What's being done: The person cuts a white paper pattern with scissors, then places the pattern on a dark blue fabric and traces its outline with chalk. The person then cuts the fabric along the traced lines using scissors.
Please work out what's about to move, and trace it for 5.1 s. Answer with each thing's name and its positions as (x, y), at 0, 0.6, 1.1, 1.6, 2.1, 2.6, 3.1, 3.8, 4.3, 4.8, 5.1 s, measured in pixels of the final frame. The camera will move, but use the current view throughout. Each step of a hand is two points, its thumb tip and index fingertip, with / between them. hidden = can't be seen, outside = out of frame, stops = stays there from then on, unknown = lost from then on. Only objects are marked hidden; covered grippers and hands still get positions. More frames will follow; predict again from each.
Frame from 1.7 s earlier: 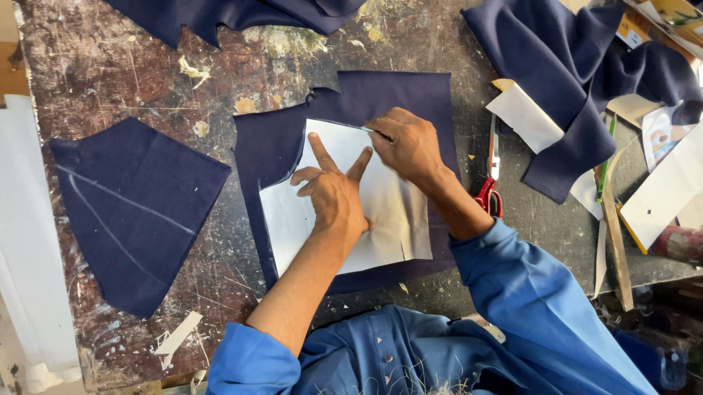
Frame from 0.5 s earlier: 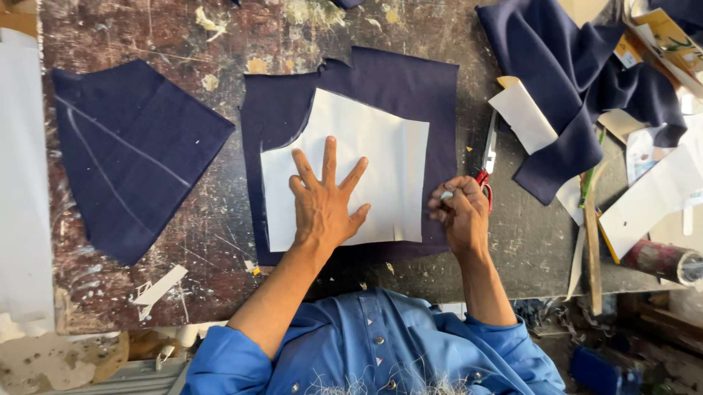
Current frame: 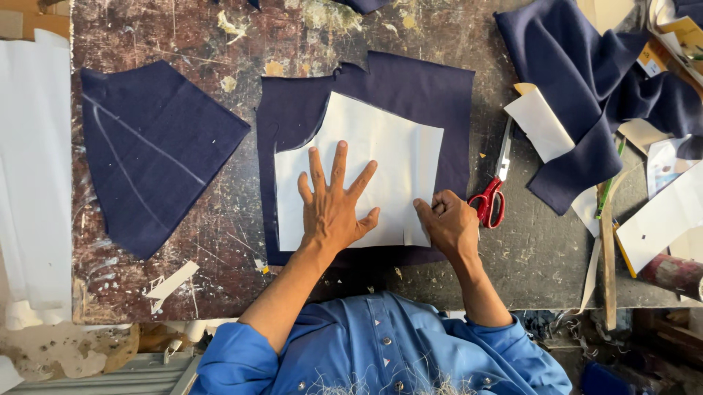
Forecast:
pale blue tailor's chalk: (436, 207) (454, 201) (444, 195) (446, 210) (474, 208) (305, 248) (306, 247) (366, 245) (391, 243) (422, 245) (406, 199)
left hand: (375, 209)/(374, 162) (361, 203)/(370, 159) (361, 203)/(369, 160) (364, 204)/(371, 159) (324, 188)/(322, 159) (284, 224)/(315, 194) (296, 190)/(331, 181) (298, 188)/(332, 178) (295, 191)/(336, 176) (304, 190)/(336, 174) (301, 203)/(324, 182)
right hand: (418, 203)/(433, 213) (434, 196)/(451, 191) (444, 197)/(446, 189) (420, 200)/(438, 205) (459, 204)/(467, 193) (311, 249)/(304, 240) (313, 250)/(306, 242) (370, 244)/(366, 236) (395, 248)/(392, 238) (430, 249)/(429, 239) (408, 208)/(413, 193)

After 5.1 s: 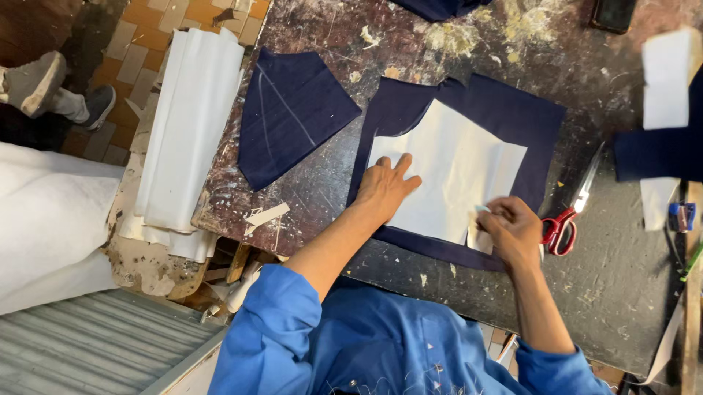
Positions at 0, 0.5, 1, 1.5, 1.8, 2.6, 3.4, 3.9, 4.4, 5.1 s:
pale blue tailor's chalk: (482, 210) (444, 146) (457, 144) (467, 151) (462, 145) (462, 158) (433, 250) (465, 192) (457, 161) (462, 156)
left hand: (385, 196)/(407, 183) (390, 186)/(420, 160) (397, 194)/(424, 161) (393, 207)/(441, 143) (391, 208)/(436, 140) (400, 209)/(448, 137) (409, 206)/(455, 135) (398, 204)/(442, 135) (400, 205)/(446, 133) (395, 209)/(438, 142)
right hand: (483, 217)/(489, 206) (447, 146)/(450, 145) (456, 142)/(457, 140) (463, 146)/(464, 143) (459, 141)/(460, 140) (459, 160)/(463, 157) (434, 255)/(438, 250) (470, 200)/(473, 192) (458, 165)/(460, 158) (462, 160)/(467, 150)

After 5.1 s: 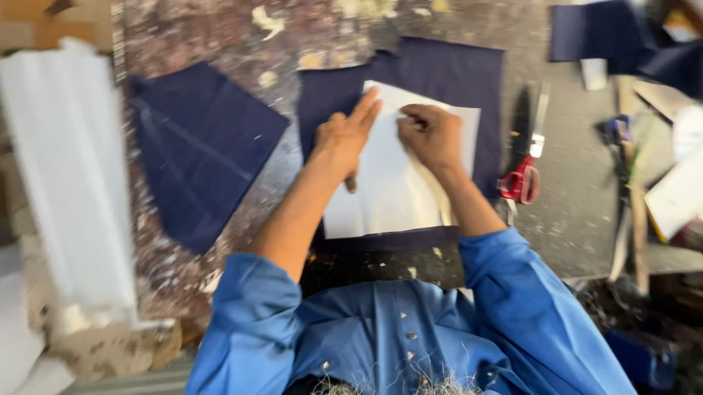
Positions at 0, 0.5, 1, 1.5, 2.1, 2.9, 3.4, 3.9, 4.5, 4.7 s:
pale blue tailor's chalk: (401, 116) (392, 118) (405, 139) (416, 163) (432, 209) (401, 123) (398, 119) (412, 130) (400, 124) (397, 139)
left hand: (345, 193)/(371, 104) (345, 193)/(370, 99) (341, 192)/(366, 97) (342, 194)/(370, 98) (348, 191)/(378, 96) (367, 159)/(384, 97) (365, 166)/(385, 100) (365, 166)/(384, 99) (362, 175)/(382, 99) (362, 176)/(382, 100)
right hand: (402, 122)/(404, 108) (395, 123)/(397, 112) (406, 145)/(407, 132) (417, 168)/(421, 156) (429, 213)/(437, 203) (406, 127)/(407, 118) (402, 126)/(402, 116) (415, 129)/(415, 124) (397, 128)/(402, 125) (394, 142)/(401, 137)

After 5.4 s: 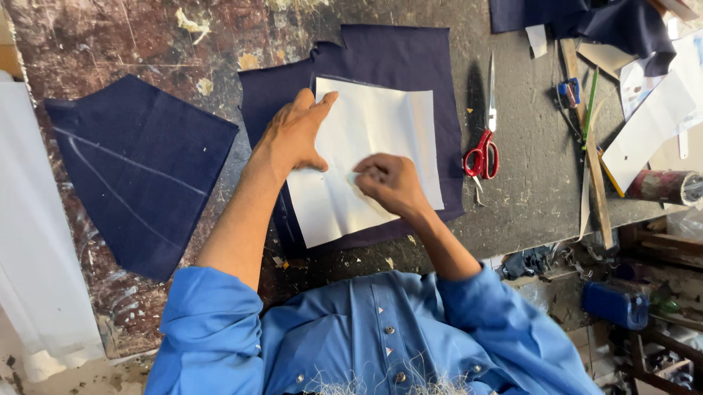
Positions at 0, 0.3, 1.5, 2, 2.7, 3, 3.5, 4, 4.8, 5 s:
pale blue tailor's chalk: (355, 177) (459, 169) (435, 187) (435, 188) (442, 184) (429, 118) (355, 67) (390, 121) (382, 242) (485, 213)
left hand: (324, 173)/(334, 91) (320, 162)/(328, 117) (370, 174)/(350, 128) (369, 171)/(348, 126) (368, 171)/(348, 126) (367, 173)/(349, 126) (367, 173)/(348, 126) (353, 185)/(347, 135) (346, 184)/(343, 120) (343, 155)/(339, 114)
right hand: (362, 181)/(359, 173) (441, 163)/(456, 156) (418, 176)/(423, 187) (419, 177)/(423, 192) (422, 179)/(433, 179) (431, 132)/(427, 113) (358, 80)/(361, 70) (388, 131)/(393, 119) (374, 234)/(373, 227) (461, 207)/(463, 197)

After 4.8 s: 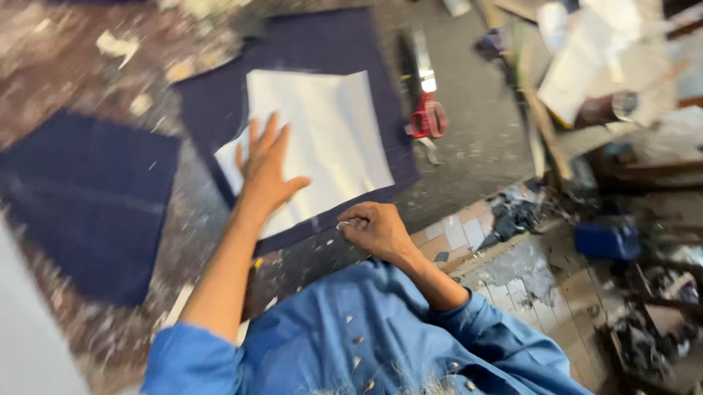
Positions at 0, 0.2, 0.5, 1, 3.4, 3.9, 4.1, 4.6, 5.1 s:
white paper pattern: (310, 145) (310, 145) (310, 145) (310, 145) (310, 145) (310, 145) (310, 145) (295, 203) (282, 173)
pale blue tailor's chalk: (344, 224) (454, 168) (509, 136) (529, 159) stops
scissors with dark red handles: hidden hidden hidden hidden (628, 378) (595, 366) (581, 361) (542, 347) (415, 219)
left hand: (308, 185)/(287, 126) (296, 158)/(280, 122) (276, 160)/(247, 112) (258, 151)/(215, 103) unknown
right hand: (347, 224)/(346, 217) (424, 175)/(424, 166) (467, 147)/(471, 139) (534, 94)/(537, 82) outside unknown

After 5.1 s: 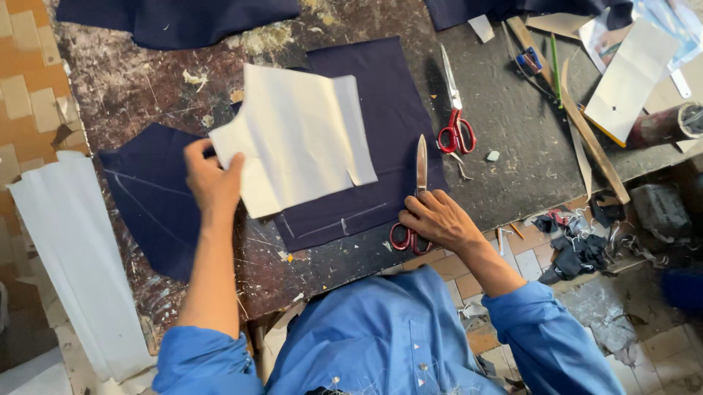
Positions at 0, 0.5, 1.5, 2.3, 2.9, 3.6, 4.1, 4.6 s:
white paper pattern: (297, 137) (210, 100) (215, 118) stops
scissors with dark red handles: (418, 203) (438, 188) (404, 267) (400, 270) (393, 248) (384, 203) (375, 180) (374, 160)
large dark blue fabric piece: (379, 126) (379, 126) (379, 126) (368, 121) (367, 117) (366, 104) (367, 94) (370, 89)
left hand: (239, 158)/(208, 145) (157, 137)/(117, 130) (295, 187)/(288, 162) (321, 218)/(327, 210) stops
right hand: (415, 219)/(407, 214) (421, 218)/(435, 219) (396, 290)/(404, 301) (394, 290)/(404, 305) (380, 263)/(395, 281) (372, 210)/(386, 233) (363, 177)/(372, 202) (359, 154)/(368, 182)

